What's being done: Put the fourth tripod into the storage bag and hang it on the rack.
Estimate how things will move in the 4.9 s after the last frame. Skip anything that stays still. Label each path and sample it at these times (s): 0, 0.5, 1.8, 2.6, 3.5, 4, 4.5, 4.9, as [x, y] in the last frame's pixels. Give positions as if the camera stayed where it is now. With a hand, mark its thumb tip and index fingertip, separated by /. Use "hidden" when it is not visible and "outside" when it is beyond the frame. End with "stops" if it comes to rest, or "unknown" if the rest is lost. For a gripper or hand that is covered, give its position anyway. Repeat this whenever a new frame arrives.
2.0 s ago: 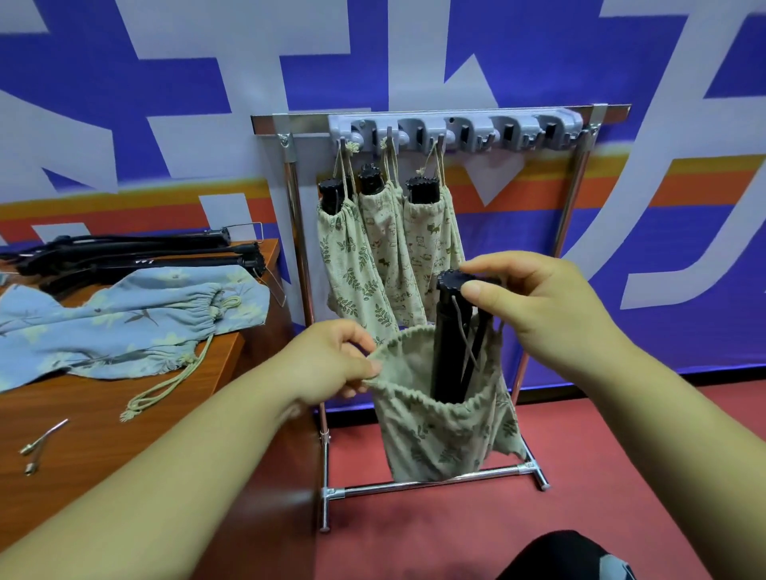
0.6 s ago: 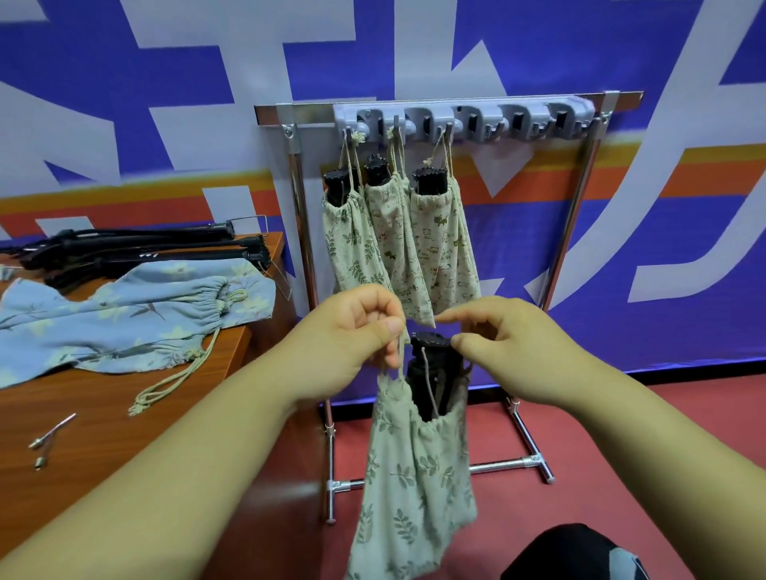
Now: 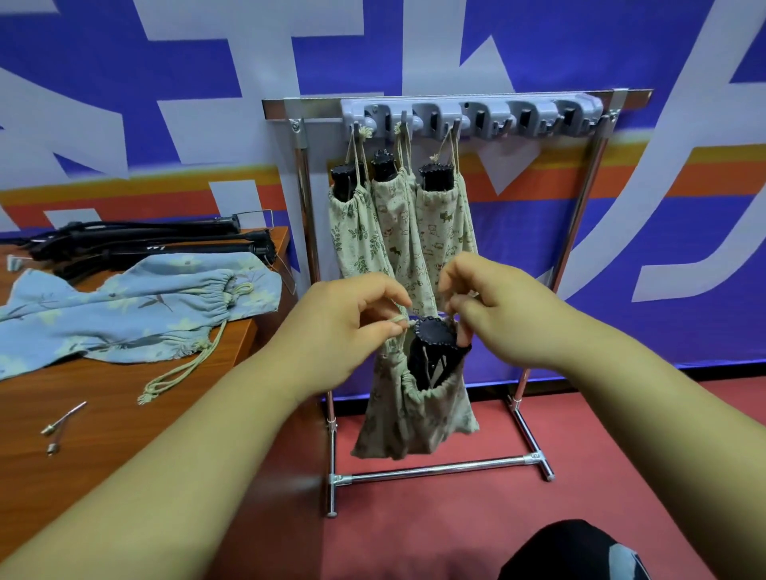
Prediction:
cream leaf-print drawstring bag: [415, 407] [433, 456] [401, 455] [435, 417] [544, 251] [507, 244] [495, 251] [495, 251]
black tripod-like hand pump: [434, 355] [429, 360] [393, 371] [395, 349] [512, 180] [477, 167] stops
left hand: [397, 326]/[412, 307] [407, 334]/[404, 328] [411, 339]/[410, 346] [409, 311]/[396, 321] [533, 124]/[524, 136] [496, 122]/[484, 133] [466, 159]/[455, 142] [206, 257]/[204, 252]
right hand: [458, 298]/[443, 297] [461, 301]/[446, 288] [429, 356]/[445, 338] [445, 313]/[454, 305] [552, 137]/[552, 135] [520, 134]/[512, 132] [500, 172]/[499, 164] [307, 253]/[305, 243]

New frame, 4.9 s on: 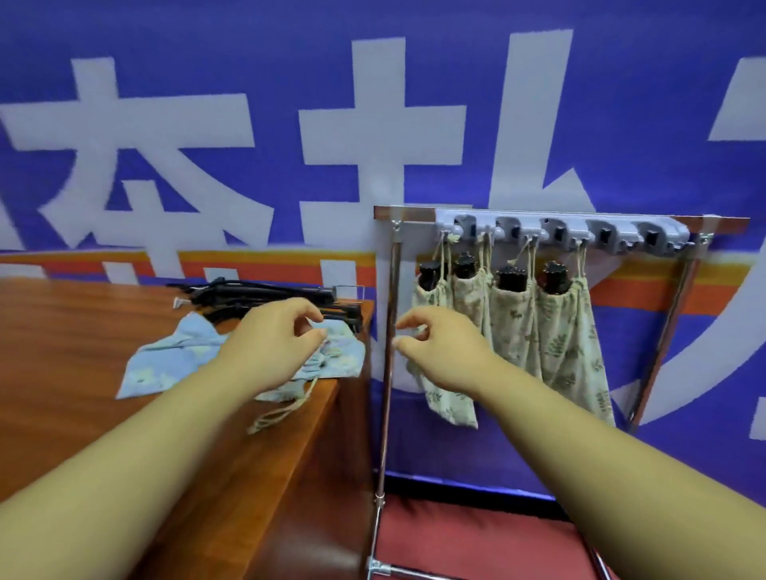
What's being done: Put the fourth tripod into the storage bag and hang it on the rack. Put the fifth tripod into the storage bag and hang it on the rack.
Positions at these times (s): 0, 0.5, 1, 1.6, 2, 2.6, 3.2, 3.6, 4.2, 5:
black tripod-like hand pump: [269, 311] [269, 311] [269, 311] [269, 311] [269, 311] [267, 309] [282, 295] [287, 267] [339, 293] [447, 216]
light blue floral drawstring bag: [215, 362] [215, 362] [215, 362] [215, 362] [215, 362] [215, 362] [215, 362] [215, 362] [232, 358] [336, 265]
small metal inflation needle: [197, 432] [197, 432] [199, 428] [231, 377] [293, 316] hidden hidden hidden hidden hidden
left hand: [323, 329]/[322, 325] [186, 422]/[188, 415] [188, 425]/[182, 431] [221, 372]/[217, 374] [268, 315]/[265, 313] [264, 344]/[253, 356] [253, 331]/[250, 345] [256, 329]/[259, 320] [306, 360]/[294, 350] [335, 148]/[335, 156]
right hand: [397, 338]/[395, 328] [211, 424]/[215, 411] [205, 427]/[201, 418] [234, 375]/[236, 384] [300, 310]/[292, 312] [292, 287]/[304, 298] [305, 304]/[316, 294] [313, 287]/[330, 280] [350, 317]/[377, 319] [456, 247]/[491, 257]

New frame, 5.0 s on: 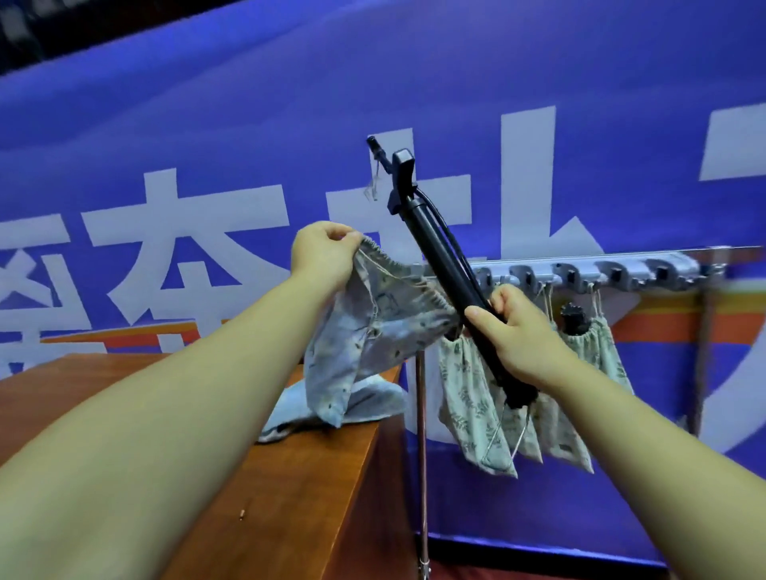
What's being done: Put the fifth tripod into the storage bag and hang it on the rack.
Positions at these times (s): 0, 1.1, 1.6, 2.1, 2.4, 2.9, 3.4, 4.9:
black tripod-like hand pump: [457, 281] [628, 414] [641, 451] [657, 486] [669, 508] [651, 513] [659, 540] [630, 542]
light blue floral drawstring bag: [365, 329] outside [528, 559] [494, 565] outside [489, 524] [462, 526] [495, 537]
left hand: [357, 232]/[358, 238] [477, 463]/[508, 485] [507, 484]/[521, 455] [465, 497]/[471, 471] [455, 509]/[469, 514] [453, 475]/[459, 455] [438, 458]/[449, 441] [478, 500]/[501, 471]
right hand: [468, 306]/[500, 313] [629, 446]/[665, 424] [627, 470]/[669, 447] [623, 487]/[678, 476] [638, 511]/[692, 496] [627, 521]/[673, 505] [652, 563]/[688, 531] [608, 564]/[634, 533]

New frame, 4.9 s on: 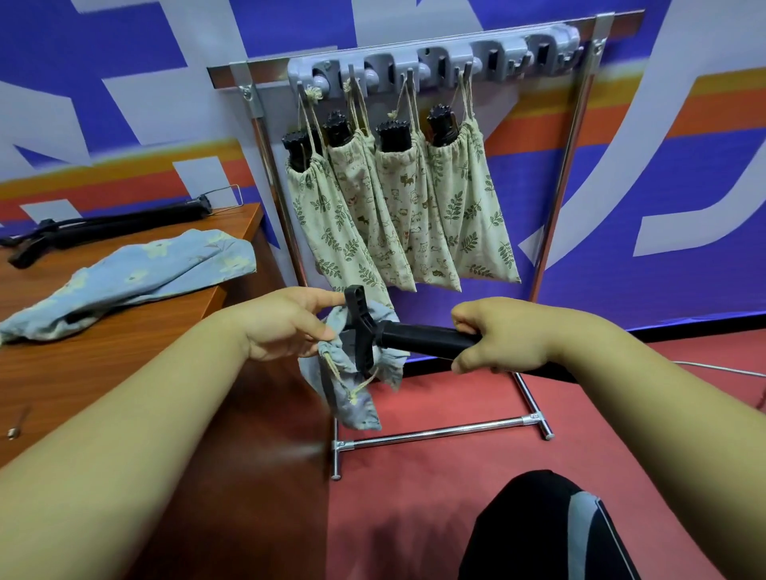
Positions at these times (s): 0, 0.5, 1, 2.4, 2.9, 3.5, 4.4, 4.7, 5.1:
black tripod-like hand pump: [473, 344] [451, 345] [432, 308] [333, 210] [338, 207] [324, 205] [359, 293] [380, 296] [393, 297]
light blue floral drawstring bag: [349, 371] [361, 358] [363, 385] [384, 385] [390, 388] [392, 380] [410, 394] [401, 392] [397, 388]
left hand: [333, 341]/[363, 307] [341, 342]/[371, 301] [390, 348]/[396, 310] [361, 280]/[365, 271] [365, 285]/[369, 273] [360, 280]/[367, 271] [362, 287]/[348, 243] [380, 303]/[372, 248] [382, 324]/[389, 277]
right hand: [454, 367]/[478, 336] [430, 367]/[439, 341] [417, 341]/[414, 302] [406, 337]/[407, 339] [395, 324]/[390, 315] [439, 348]/[430, 333] [425, 280]/[426, 239] [416, 269]/[435, 175] [413, 260]/[409, 172]

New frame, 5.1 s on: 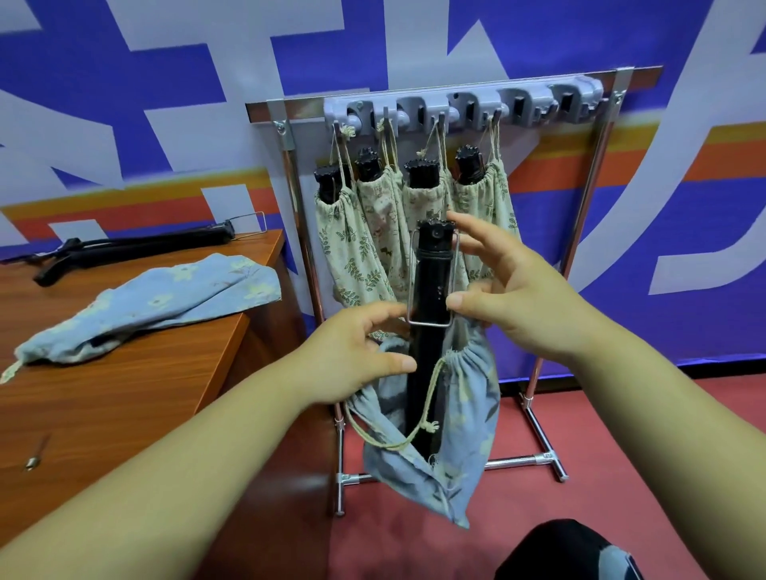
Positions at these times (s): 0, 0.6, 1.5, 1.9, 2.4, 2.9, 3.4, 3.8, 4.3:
black tripod-like hand pump: [427, 335] [434, 340] [408, 341] [377, 330] [380, 334] [372, 326] [357, 310] [367, 313] [396, 325]
light blue floral drawstring bag: [431, 431] [410, 418] [403, 431] [408, 408] [411, 424] [404, 435] [404, 441] [403, 426] [467, 419]
left hand: [414, 362]/[421, 314] [379, 336]/[394, 330] [422, 338]/[420, 300] [383, 304]/[389, 286] [389, 312]/[392, 292] [378, 298]/[382, 290] [357, 281]/[363, 280] [368, 294]/[369, 284] [406, 326]/[405, 307]
right hand: [449, 299]/[450, 213] [466, 314]/[459, 243] [430, 302]/[424, 233] [461, 319]/[452, 286] [410, 336]/[415, 313] [410, 388]/[407, 368] [373, 422]/[376, 388] [398, 358]/[405, 360] [430, 306]/[434, 311]

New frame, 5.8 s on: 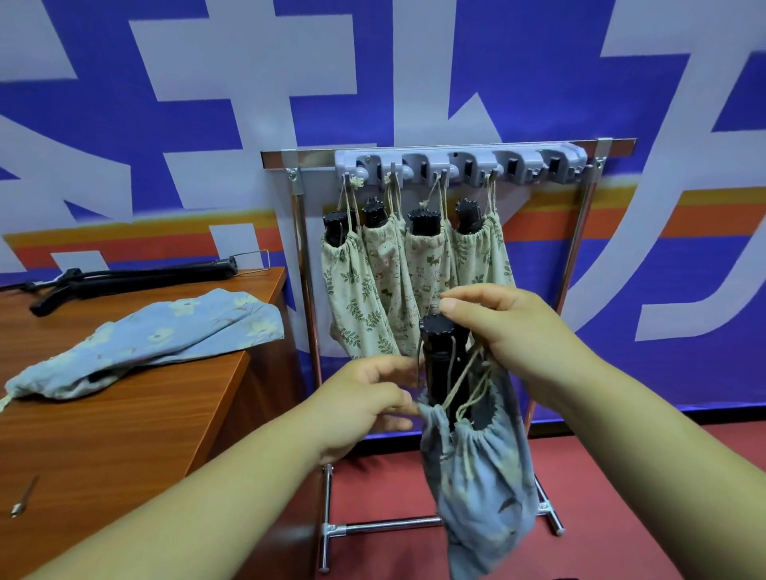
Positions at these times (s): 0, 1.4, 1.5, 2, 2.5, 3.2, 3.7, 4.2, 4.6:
black tripod-like hand pump: [445, 365] [449, 365] [450, 364] [443, 372] [425, 398] [425, 393] [420, 391] [416, 389] [399, 405]
light blue floral drawstring bag: [479, 472] [432, 463] [434, 463] [443, 447] [432, 489] [463, 482] [461, 456] [451, 456] [418, 473]
left hand: [411, 402]/[425, 366] [385, 367]/[390, 351] [386, 365]/[392, 349] [390, 360]/[405, 340] [387, 361]/[406, 332] [414, 356]/[418, 336] [416, 376]/[426, 354] [419, 374]/[403, 315] [404, 374]/[394, 330]
right hand: [437, 302]/[432, 303] [457, 294]/[469, 324] [460, 292]/[472, 323] [441, 303]/[454, 314] [435, 310]/[441, 324] [404, 287]/[419, 323] [401, 278]/[419, 315] [402, 288]/[407, 316] [408, 282]/[406, 309]

